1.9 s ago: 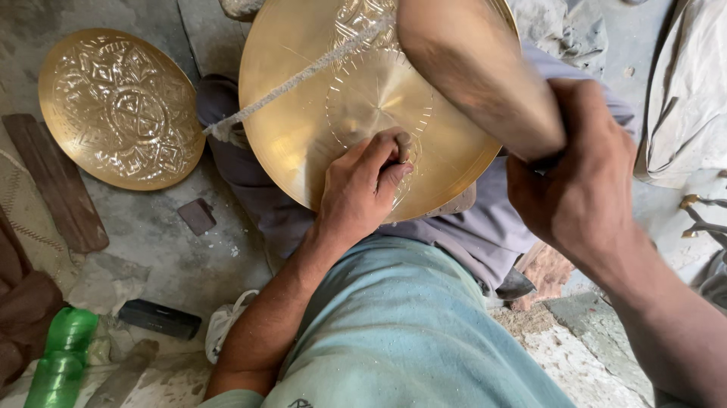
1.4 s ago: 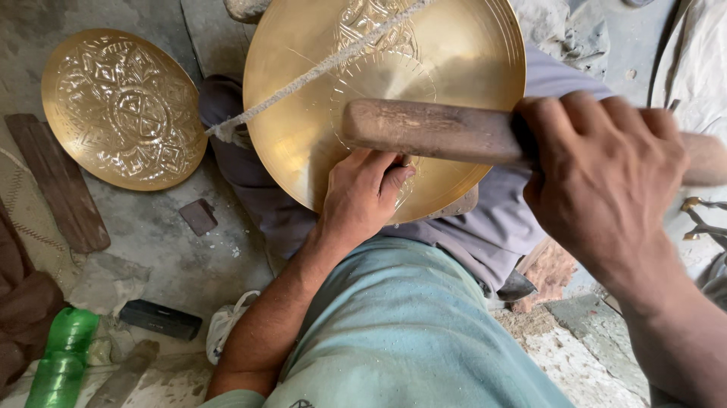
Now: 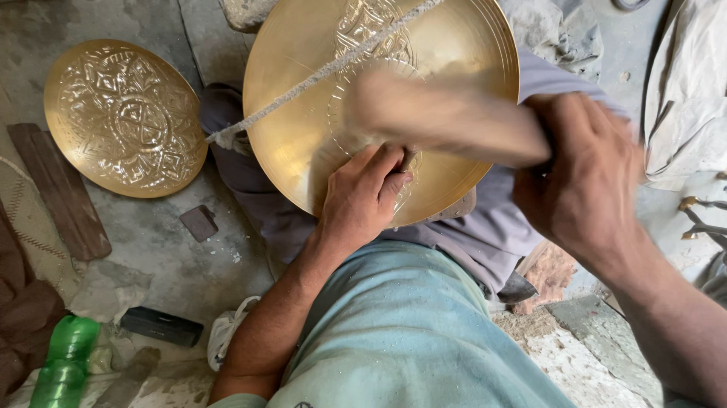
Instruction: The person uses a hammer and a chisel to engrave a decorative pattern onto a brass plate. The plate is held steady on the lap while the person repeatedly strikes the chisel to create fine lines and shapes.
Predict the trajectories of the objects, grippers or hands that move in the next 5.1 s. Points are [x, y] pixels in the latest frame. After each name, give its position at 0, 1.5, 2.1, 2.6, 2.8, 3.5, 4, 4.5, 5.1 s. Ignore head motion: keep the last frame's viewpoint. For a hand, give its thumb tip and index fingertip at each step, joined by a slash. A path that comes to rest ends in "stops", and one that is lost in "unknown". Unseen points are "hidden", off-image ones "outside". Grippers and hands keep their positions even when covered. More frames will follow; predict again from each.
wooden mallet stick: [517, 136] [510, 156] [576, 118] [561, 117] [590, 80] [605, 74] [562, 110] [581, 96] [564, 137]
small engraving chisel: [406, 161] [400, 165] [393, 152] [397, 156] [396, 149] [400, 147] [399, 153] [403, 148] [403, 157]
left hand: [410, 175]/[408, 145] [405, 171]/[400, 151] [405, 166]/[398, 143] [406, 162]/[399, 149] [407, 161]/[399, 144] [408, 160]/[400, 142] stops
right hand: [516, 146]/[527, 116] [534, 161]/[526, 128] [611, 132]/[555, 82] [574, 121]/[530, 61] [573, 119]/[542, 55] [597, 118]/[565, 59] [588, 118]/[561, 55] [603, 142]/[571, 75] [590, 146]/[556, 95]

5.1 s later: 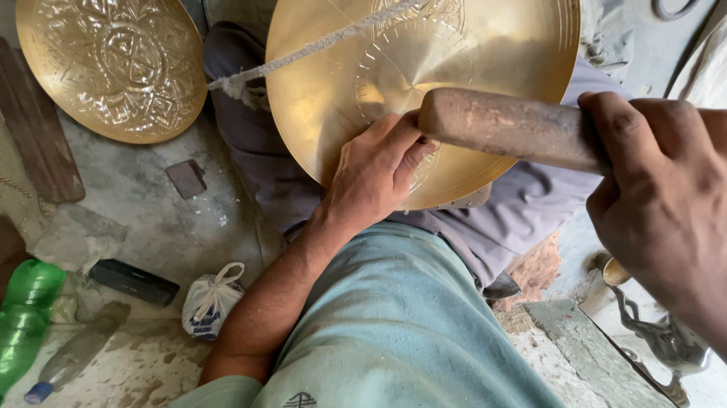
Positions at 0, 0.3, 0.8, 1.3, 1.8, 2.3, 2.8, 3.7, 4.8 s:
wooden mallet stick: [596, 139] [603, 137] [596, 111] [647, 97] [667, 91] [606, 112] [671, 103] [654, 121] [608, 120]
left hand: [432, 144]/[431, 121] [426, 141]/[422, 120] [425, 142]/[418, 120] [427, 142]/[418, 126] [427, 140]/[424, 117] [427, 140]/[427, 113] [424, 141]/[431, 113] [419, 139]/[432, 110] [416, 147]/[430, 119]
right hand: [619, 153]/[599, 92] [625, 137]/[607, 92] [618, 130]/[616, 59] [650, 118]/[616, 68] [632, 116]/[620, 54] [644, 125]/[642, 64] [634, 128]/[637, 70] [595, 143]/[617, 96] [615, 150]/[598, 103]

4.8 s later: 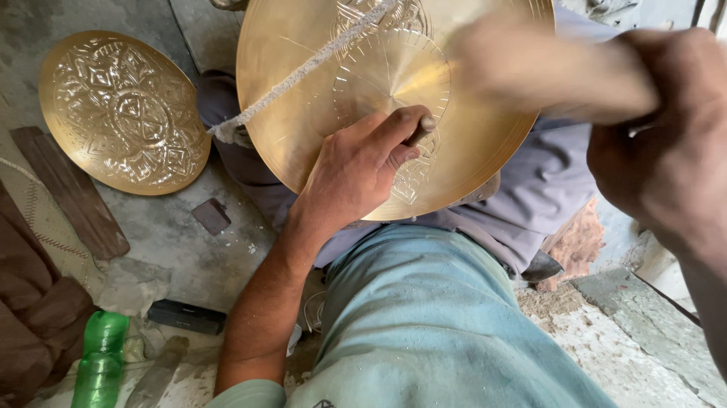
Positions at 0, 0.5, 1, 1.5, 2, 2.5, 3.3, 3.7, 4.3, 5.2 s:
wooden mallet stick: [613, 82] [652, 89] [596, 125] [582, 91] [577, 87] [621, 75] [572, 123] [586, 126] [574, 154] [617, 151]
small engraving chisel: [419, 130] [422, 135] [409, 144] [404, 143] [401, 143] [398, 143] [398, 149] [401, 147] [402, 155] [218, 201]
left hand: [415, 149]/[422, 119] [416, 153]/[427, 118] [414, 158]/[412, 129] [411, 155]/[404, 131] [411, 157]/[402, 134] [406, 157]/[399, 133] [408, 157]/[398, 134] [409, 160]/[402, 131] [409, 162]/[403, 132] [248, 197]/[209, 187]
right hand: [630, 112]/[598, 68] [601, 119]/[622, 67] [614, 134]/[602, 87] [594, 105]/[590, 68] [614, 90]/[585, 53] [628, 129]/[584, 80] [606, 136]/[595, 88] [594, 141]/[573, 97] [597, 171]/[587, 105] [576, 156]/[603, 138]

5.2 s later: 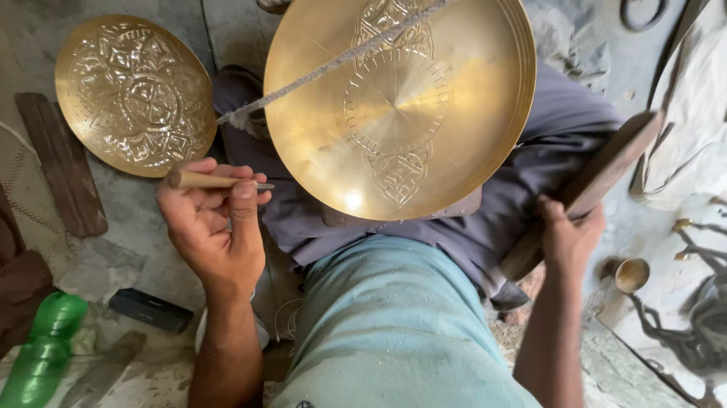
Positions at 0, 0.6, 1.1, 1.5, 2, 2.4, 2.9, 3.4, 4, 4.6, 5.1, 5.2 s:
wooden mallet stick: [584, 195] [559, 183] [541, 187] [536, 187] [548, 184] [581, 186] [555, 155] [552, 156] [616, 149] [583, 194] [615, 143] [616, 133]
small engraving chisel: [218, 181] [276, 184] [286, 154] [300, 131] [347, 120] [417, 126] [420, 132] [414, 121] [445, 150] [448, 158] [411, 149] [411, 149]
left hand: [247, 182]/[212, 167] [302, 187]/[275, 167] [313, 166]/[284, 142] [336, 151]/[305, 119] [370, 135]/[357, 107] [422, 146]/[428, 116] [420, 146]/[429, 123] [423, 139]/[423, 115] [442, 169]/[449, 140] [428, 165]/[452, 150] [423, 163]/[413, 145] [424, 165]/[414, 145]
right hand: [549, 196]/[573, 183] [532, 179]/[555, 173] [524, 176]/[548, 166] [520, 174]/[543, 170] [522, 182]/[546, 179] [546, 181]/[575, 162] [547, 168]/[574, 124] [552, 172]/[557, 127] [613, 154]/[581, 105] [559, 210]/[581, 175] [603, 137]/[572, 97] [611, 124]/[567, 87]

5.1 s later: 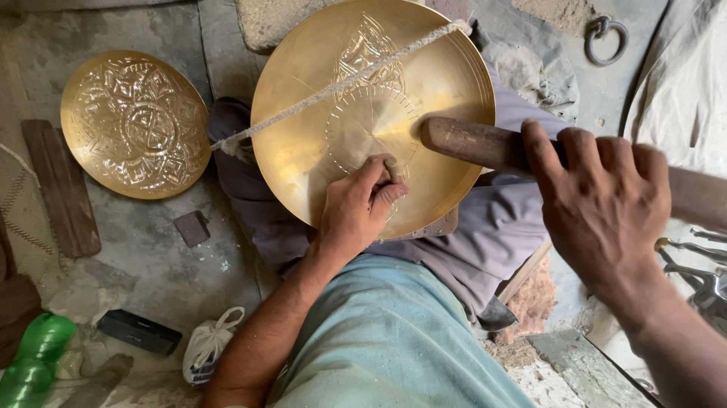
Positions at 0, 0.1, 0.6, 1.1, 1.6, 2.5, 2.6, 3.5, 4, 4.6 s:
wooden mallet stick: [579, 168] [579, 158] [563, 147] [564, 155] [561, 163] [547, 122] [538, 137] [558, 161] [551, 150] [561, 110]
right hand: [568, 162]/[538, 126] [575, 150]/[533, 117] [547, 134]/[514, 102] [556, 147]/[529, 113] [560, 157]/[530, 125] [549, 142]/[535, 105] [538, 140]/[535, 97] [540, 154]/[523, 123] [548, 149]/[524, 115] [530, 160]/[533, 111]

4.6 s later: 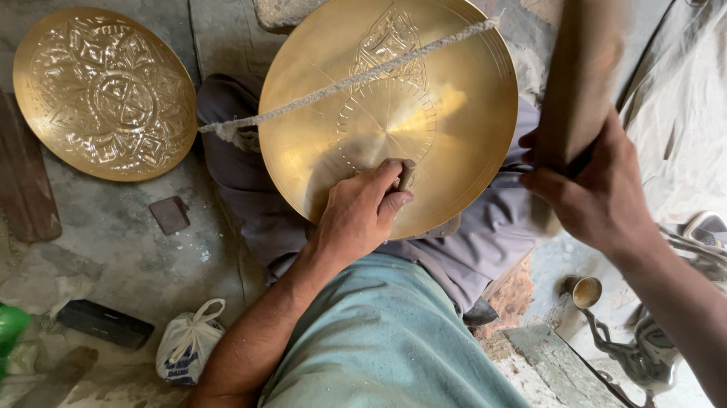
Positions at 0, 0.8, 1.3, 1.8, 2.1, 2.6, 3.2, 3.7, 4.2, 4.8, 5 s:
wooden mallet stick: [571, 119] [556, 160] [546, 170] [558, 189] [540, 168] [555, 186] [552, 182] [532, 163] [542, 159] [530, 149] [539, 155]
small engraving chisel: [406, 176] [405, 179] [405, 180] [403, 186] [402, 184] [403, 187] [388, 181] stops
left hand: [413, 196]/[404, 174] [409, 198]/[402, 174] [408, 200]/[406, 172] [406, 201]/[397, 181] [406, 203]/[400, 176] [406, 206]/[402, 181] [399, 201]/[385, 178] stops
right hand: [534, 167]/[543, 118] [552, 176]/[542, 136] [532, 164]/[529, 138] [542, 180]/[537, 150] [537, 184]/[525, 152] [546, 187]/[529, 166] [557, 183]/[548, 155] [526, 152]/[524, 123] [523, 153]/[513, 123] [527, 166]/[518, 123] [531, 160]/[511, 129]

